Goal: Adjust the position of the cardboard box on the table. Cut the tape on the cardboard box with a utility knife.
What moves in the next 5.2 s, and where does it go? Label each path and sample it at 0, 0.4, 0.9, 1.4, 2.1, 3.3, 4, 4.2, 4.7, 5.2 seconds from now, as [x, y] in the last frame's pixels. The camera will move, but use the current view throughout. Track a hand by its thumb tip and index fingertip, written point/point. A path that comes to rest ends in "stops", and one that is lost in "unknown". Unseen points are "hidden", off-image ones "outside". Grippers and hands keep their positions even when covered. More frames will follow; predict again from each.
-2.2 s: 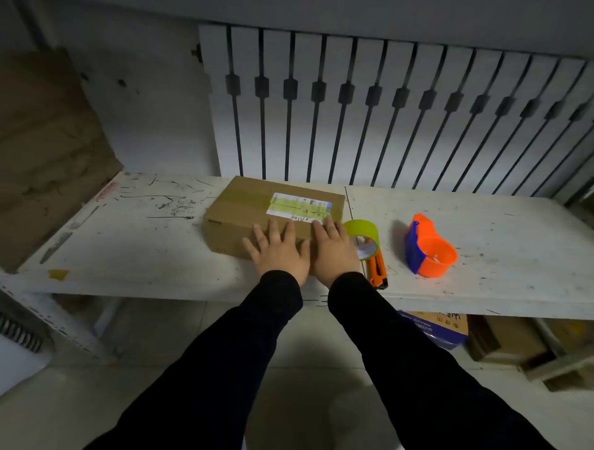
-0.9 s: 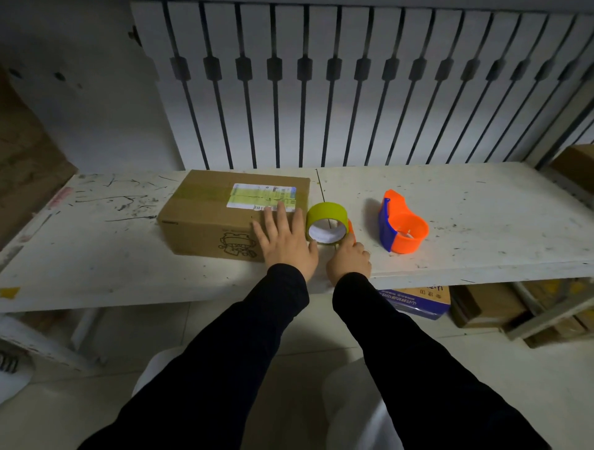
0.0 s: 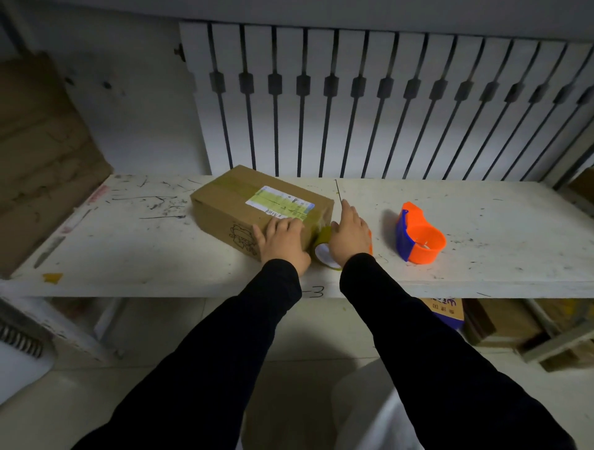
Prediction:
brown cardboard box with white label: [261, 212] [268, 209] [281, 209] [287, 206] [282, 215] stops
yellow-green tape roll: [327, 251] [311, 268] [284, 289] [284, 289] [284, 289] [284, 289] [284, 289] [284, 289] [280, 295] [280, 287]
orange utility knife: [370, 243] [370, 243] [370, 243] [370, 243] [370, 243] [363, 239] [345, 245] [344, 238] [321, 247] [299, 224]
left hand: [300, 249]/[302, 223] [269, 255]/[282, 222] [260, 254]/[269, 234] [256, 235]/[259, 215] [304, 223]/[287, 209] [336, 245]/[334, 225] [330, 259]/[331, 246] [321, 262]/[323, 246] [281, 269]/[280, 251] [288, 267]/[275, 260]
right hand: [333, 228]/[346, 198] [319, 227]/[329, 210] [316, 225]/[331, 228] [309, 226]/[321, 212] [334, 225]/[342, 217] [352, 246]/[354, 245] [346, 238]/[334, 251] [341, 238]/[333, 241] [297, 248]/[314, 242] [283, 244]/[302, 229]

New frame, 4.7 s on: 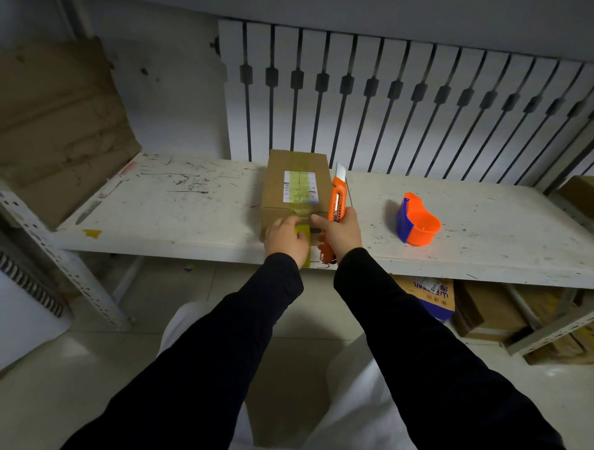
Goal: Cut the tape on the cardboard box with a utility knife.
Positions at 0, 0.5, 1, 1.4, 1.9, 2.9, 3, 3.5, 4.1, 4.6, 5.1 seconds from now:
yellow-green tape roll: [301, 243] [299, 241] [299, 240] [299, 240] [300, 244] [301, 259] [301, 260] [301, 260] [301, 261] [295, 274] [303, 267]
orange utility knife: [336, 210] [318, 193] [314, 196] [313, 195] [313, 195] [319, 208] [323, 215] [324, 219] [324, 223] [336, 223] [328, 212]
left hand: [298, 231]/[297, 218] [304, 232]/[292, 228] [311, 232]/[294, 223] [307, 226]/[294, 223] [306, 229]/[296, 232] [289, 231]/[296, 240] [289, 231]/[296, 239] [289, 233]/[296, 237] [295, 236]/[299, 237] [282, 251]/[287, 254] [289, 239]/[297, 244]
right hand: [313, 214]/[328, 211] [300, 213]/[317, 202] [296, 215]/[318, 205] [296, 213]/[318, 206] [295, 214]/[318, 205] [323, 210]/[321, 201] [326, 213]/[323, 205] [331, 215]/[325, 210] [335, 221]/[328, 213] [349, 220]/[341, 214] [328, 218]/[329, 212]

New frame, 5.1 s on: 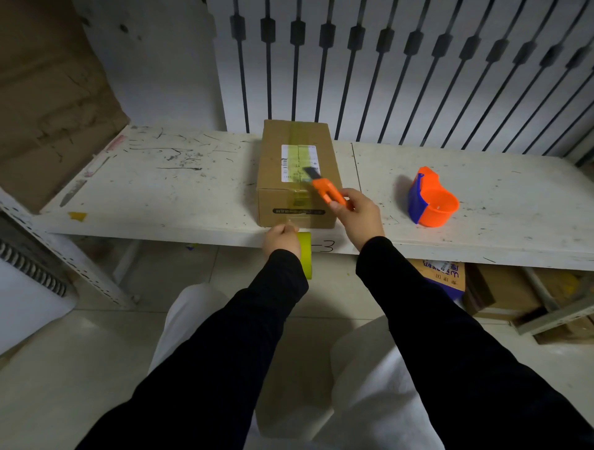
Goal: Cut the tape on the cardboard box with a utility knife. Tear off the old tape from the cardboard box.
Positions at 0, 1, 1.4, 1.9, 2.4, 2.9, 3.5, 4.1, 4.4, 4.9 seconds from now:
yellow-green tape roll: [303, 253] [387, 212] [360, 197] [352, 194] [359, 199] stops
orange utility knife: [330, 193] [398, 220] [395, 218] [384, 209] [383, 200] [388, 215] stops
left hand: [287, 222]/[296, 228] [396, 215]/[394, 195] [367, 210]/[382, 193] [355, 212]/[374, 173] [355, 201]/[369, 172] [292, 187]/[294, 170] [285, 188]/[290, 174] [289, 198]/[290, 176] [290, 201]/[290, 175] [283, 198]/[285, 173]
right hand: [331, 199]/[332, 192] [397, 218]/[396, 213] [403, 206]/[400, 213] [390, 216]/[398, 213] [383, 208]/[388, 198] [309, 184]/[315, 172] [297, 189]/[309, 176] [298, 199]/[309, 181] [293, 204]/[309, 181] [308, 201]/[309, 179]

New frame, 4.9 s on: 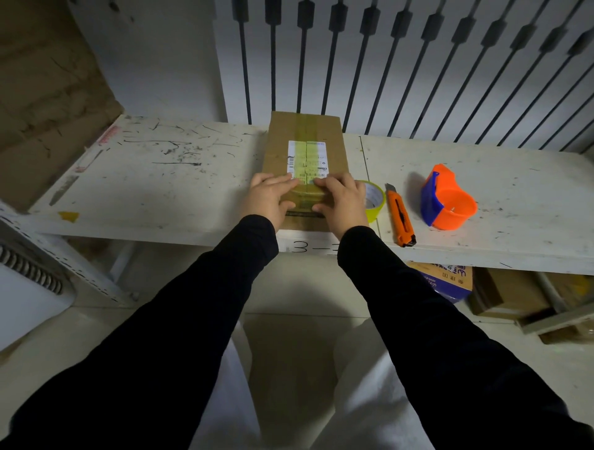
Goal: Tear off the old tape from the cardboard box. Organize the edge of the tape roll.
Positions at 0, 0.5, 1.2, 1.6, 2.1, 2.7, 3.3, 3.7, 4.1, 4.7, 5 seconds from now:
yellow-green tape roll: [370, 200] [370, 200] [370, 200] [370, 200] [370, 200] [363, 199] [373, 199] [373, 197] [379, 210] [373, 212] [369, 232]
orange utility knife: [400, 216] [400, 216] [400, 216] [400, 216] [400, 216] [401, 205] [403, 202] stops
left hand: [290, 199]/[292, 173] [294, 193]/[291, 178] [266, 198]/[270, 174] [285, 189]/[284, 171] [358, 197]/[373, 176] [362, 217]/[368, 204] [370, 208]/[365, 199] [372, 207]/[367, 198] [381, 200]/[381, 211] [382, 208]/[388, 197] [377, 210]/[380, 212]
right hand: [317, 203]/[318, 179] [330, 202]/[317, 180] [310, 188]/[331, 174] [318, 189]/[332, 177] [368, 206]/[362, 199] [402, 211]/[399, 201] [386, 196]/[390, 180] [389, 193]/[385, 189] [399, 191]/[395, 188] [382, 189]/[378, 193] [385, 200]/[378, 199]

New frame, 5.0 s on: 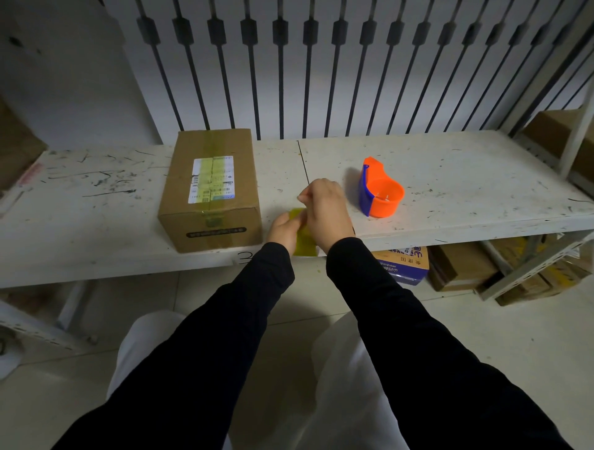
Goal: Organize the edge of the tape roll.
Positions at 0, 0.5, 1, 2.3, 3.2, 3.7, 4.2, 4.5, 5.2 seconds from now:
yellow-green tape roll: [303, 232] [310, 241] [310, 225] [302, 230] [305, 229] [303, 224] [311, 224] [306, 228] [312, 222]
left hand: [305, 210]/[311, 212] [310, 205]/[302, 229] [316, 195]/[313, 194] [291, 188]/[299, 193] [289, 183]/[288, 190] [288, 181]/[270, 187] [301, 182]/[305, 185] [304, 179]/[308, 185] [313, 198]/[288, 181]
right hand: [310, 199]/[304, 199] [314, 191]/[308, 192] [315, 164]/[311, 169] [311, 191]/[308, 184] [306, 191]/[302, 185] [306, 187]/[301, 191] [312, 183]/[307, 186] [313, 184]/[309, 182] [320, 176]/[316, 179]

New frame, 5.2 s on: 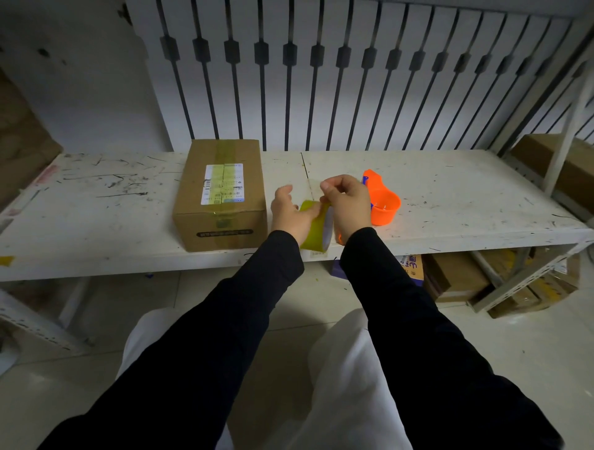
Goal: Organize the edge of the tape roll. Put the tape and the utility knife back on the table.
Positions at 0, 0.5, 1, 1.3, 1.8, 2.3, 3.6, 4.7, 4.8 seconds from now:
yellow-green tape roll: [316, 225] [321, 212] [319, 210] [319, 215] [323, 219] [323, 215] [402, 182] [410, 210] [410, 210]
left hand: [319, 202]/[295, 187] [309, 198]/[311, 198] [315, 195]/[320, 208] [316, 200]/[320, 213] [322, 201]/[325, 214] [318, 199]/[322, 212] [379, 175]/[374, 180] [391, 218]/[384, 209] [391, 218]/[385, 209]
right hand: [325, 183]/[322, 185] [332, 178]/[329, 180] [329, 186]/[325, 190] [308, 182]/[312, 194] [321, 189]/[324, 190] [323, 185]/[321, 183] [417, 190]/[413, 187] [420, 211]/[426, 213] [420, 215]/[428, 215]

